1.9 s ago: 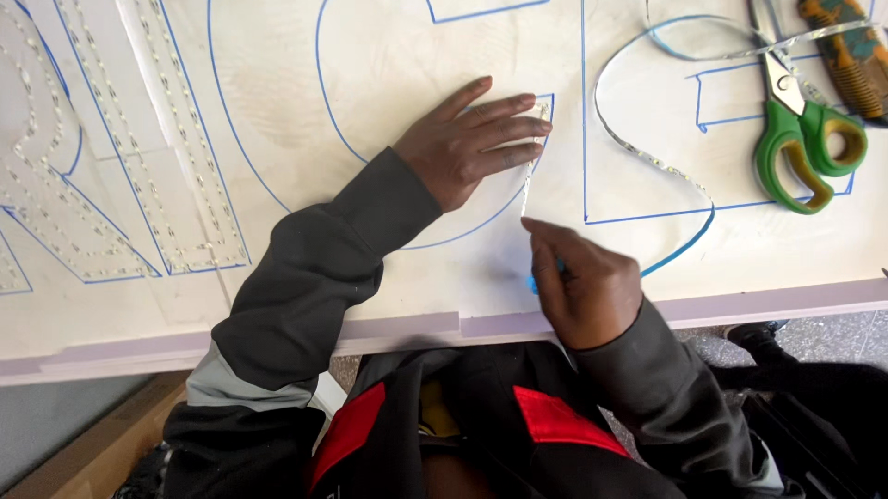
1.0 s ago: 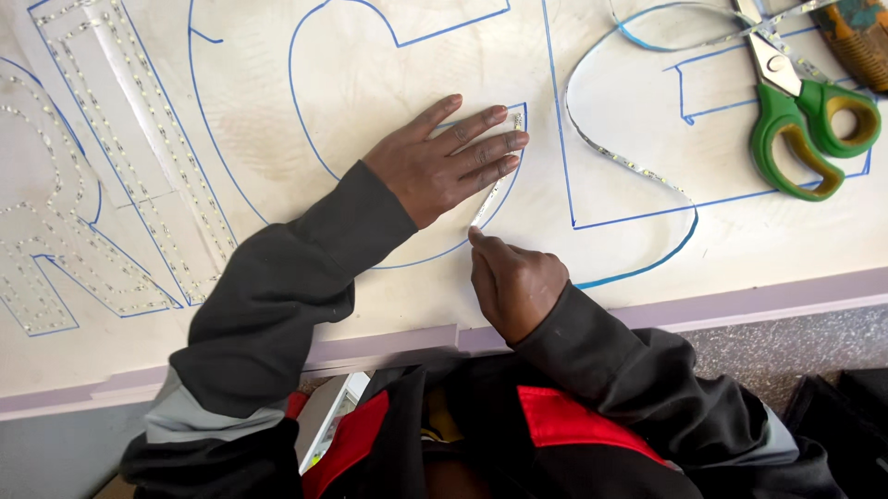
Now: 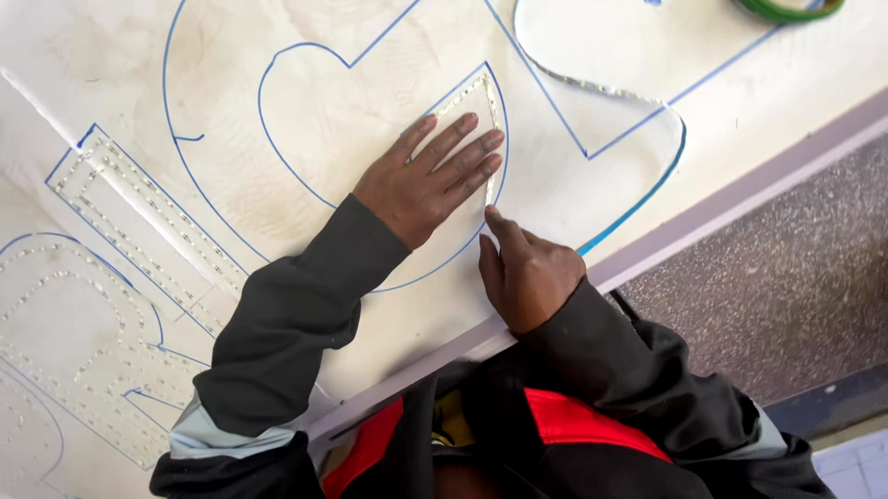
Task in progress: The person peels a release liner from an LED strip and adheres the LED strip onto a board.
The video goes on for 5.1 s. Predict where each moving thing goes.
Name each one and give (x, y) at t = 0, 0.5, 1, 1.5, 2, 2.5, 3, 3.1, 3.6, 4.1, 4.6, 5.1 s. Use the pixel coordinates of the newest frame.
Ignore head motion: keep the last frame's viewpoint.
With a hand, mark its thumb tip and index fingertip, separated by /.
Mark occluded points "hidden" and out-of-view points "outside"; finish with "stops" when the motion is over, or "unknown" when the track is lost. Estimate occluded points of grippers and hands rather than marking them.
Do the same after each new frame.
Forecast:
LED strip: (493, 191) (478, 230) (473, 233) (466, 241) (459, 246) (451, 259) (444, 274) (441, 275) (436, 273) (448, 255) (438, 262) (429, 270)
left hand: (458, 173)/(498, 152) (445, 192)/(483, 194) (445, 195)/(488, 192) (446, 198)/(488, 191) (441, 214)/(478, 216) (427, 245)/(460, 239) (418, 268)/(448, 268) (412, 272)/(440, 272) (406, 270)/(438, 271) (413, 276)/(437, 264) (398, 282)/(425, 273) (392, 279)/(417, 270)
right hand: (486, 239)/(488, 207) (471, 268)/(478, 250) (455, 277)/(461, 259) (447, 284)/(457, 256) (444, 288)/(449, 266) (434, 297)/(441, 270) (424, 317)/(435, 288) (420, 317)/(430, 288) (412, 309)/(419, 284) (393, 314)/(405, 285) (386, 319)/(401, 285) (366, 329)/(390, 285)

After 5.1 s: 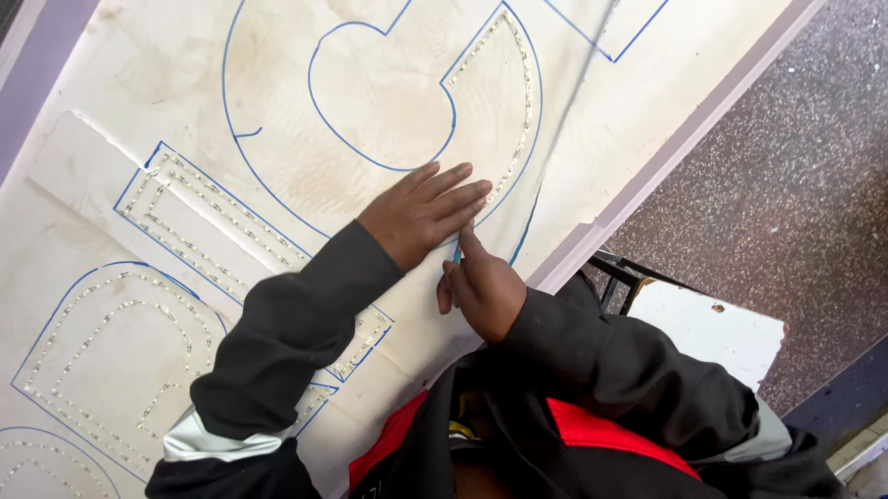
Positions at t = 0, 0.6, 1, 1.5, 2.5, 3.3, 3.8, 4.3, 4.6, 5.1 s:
LED strip: (494, 197) (483, 205) (492, 200) (500, 211) (490, 225) (466, 230) (456, 241) (449, 250) (439, 254) (424, 263)
blue release liner: (458, 254) (478, 275) (482, 289) (451, 232) (419, 279) (337, 305) (413, 297) (408, 292) (403, 288) (393, 286)
left hand: (457, 222)/(481, 203) (461, 259)/(462, 235) (472, 284)/(454, 265) (460, 243)/(430, 235) (402, 319)/(393, 288) (310, 353)/(301, 321) (515, 259)/(468, 259) (561, 227)/(484, 232) (552, 228)/(472, 236) (535, 222)/(453, 245)
right hand: (448, 261)/(458, 226) (468, 254)/(459, 224) (493, 255)/(466, 228) (457, 147)/(440, 130) (458, 234)/(439, 249) (444, 237)/(435, 224) (437, 245)/(426, 256) (434, 247)/(424, 255) (405, 257)/(400, 264) (387, 263)/(387, 268)

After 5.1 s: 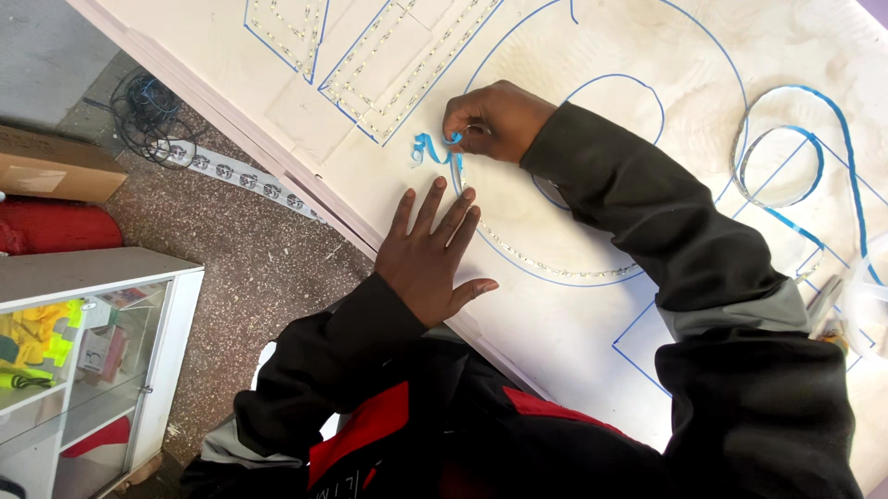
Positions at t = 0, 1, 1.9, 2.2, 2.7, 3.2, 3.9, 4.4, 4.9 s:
LED strip: (459, 180) (459, 157) (463, 149) (457, 153) (461, 152) (478, 161) (463, 149) (508, 109) (463, 118)
blue release liner: (434, 150) (439, 123) (439, 116) (442, 114) (440, 112) (496, 125) (478, 100) (520, 47) (545, 18)
left hand: (497, 284)/(476, 208) (489, 271)/(471, 196) (485, 269)/(469, 194) (483, 271)/(470, 193) (481, 270)/(472, 193) (508, 273)/(497, 201) (491, 250)/(479, 178) (474, 255)/(464, 182) (471, 254)/(459, 180)
right hand: (456, 144)/(453, 145) (446, 96)/(448, 93) (447, 95)/(451, 88) (444, 90)/(442, 91) (443, 91)/(444, 86) (454, 100)/(455, 87) (455, 70)/(453, 69) outside unknown

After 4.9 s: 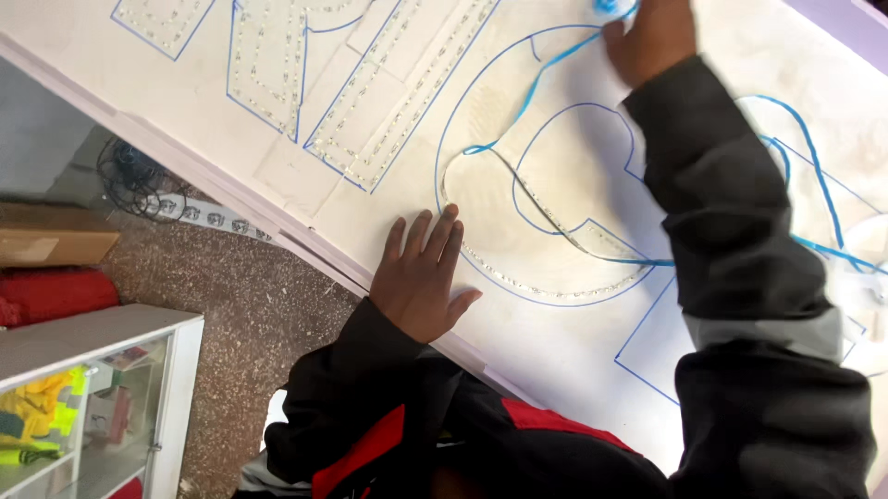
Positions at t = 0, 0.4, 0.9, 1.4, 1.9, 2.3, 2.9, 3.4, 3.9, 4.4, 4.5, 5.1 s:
LED strip: (455, 164) (449, 179) (446, 175) (451, 173) (446, 171) (449, 167) (453, 150) (461, 143) (462, 142) (467, 133) (465, 133) (464, 121)
blue release liner: (524, 67) (550, 38) stops
left hand: (477, 292)/(458, 223) (477, 288)/(457, 223) (475, 288)/(456, 223) (474, 288)/(456, 222) (474, 288)/(456, 221) (477, 285)/(452, 221) (474, 265)/(463, 187) (454, 252)/(464, 183) (456, 243)/(456, 172) (457, 236)/(455, 169) (458, 233)/(459, 161) (463, 225)/(456, 164)

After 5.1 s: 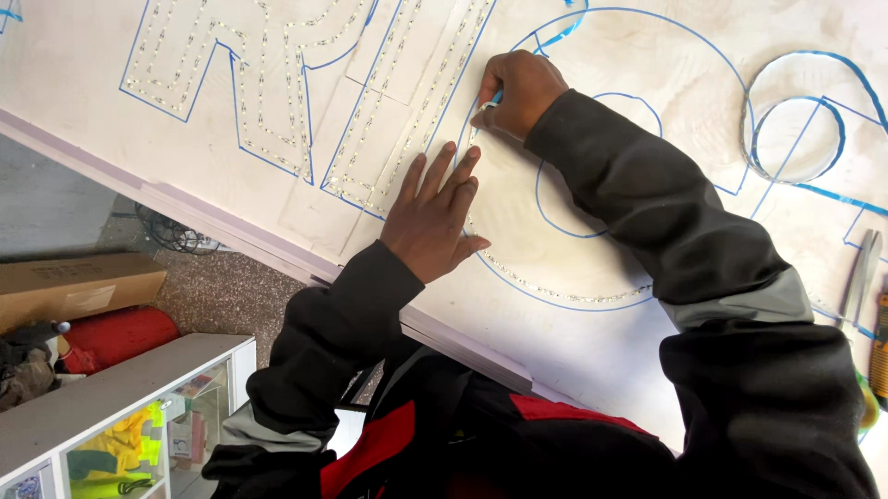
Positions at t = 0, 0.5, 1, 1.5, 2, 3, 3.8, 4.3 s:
LED strip: (472, 139) (474, 136) (488, 125) (485, 129) (485, 125) (493, 111) (493, 99) (504, 83)
blue release liner: (566, 30) (523, 74) (563, 117) (613, 21) stops
left hand: (485, 244)/(469, 186) (487, 243)/(477, 171) (486, 239)/(476, 169) (486, 238)/(477, 169) (484, 238)/(477, 170) (506, 209)/(491, 140) (497, 189)/(492, 137) (515, 174)/(499, 102)
right hand: (472, 125)/(489, 108) (507, 84)/(505, 97) (531, 68)/(525, 43) (510, 115)/(513, 108) (499, 97)/(501, 100) (507, 91)/(518, 86) (501, 74)/(521, 64) (501, 73)/(521, 59)

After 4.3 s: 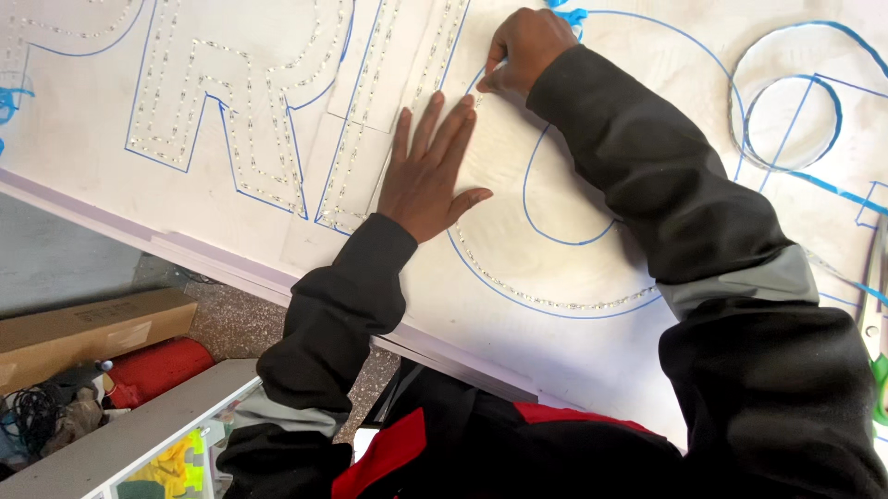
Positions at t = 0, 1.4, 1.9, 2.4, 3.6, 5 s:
LED strip: (477, 97) (500, 60) (528, 45) (538, 26) (528, 57) (546, 33)
blue release liner: (572, 18) (539, 24) (603, 17) (676, 9) stops
left hand: (495, 188)/(471, 119) (534, 133)/(501, 63) (540, 124)/(509, 61) (546, 121)/(515, 56) (482, 98)/(502, 58) (503, 94)/(528, 40)
right hand: (476, 86)/(495, 70) (510, 51)/(542, 38) unknown

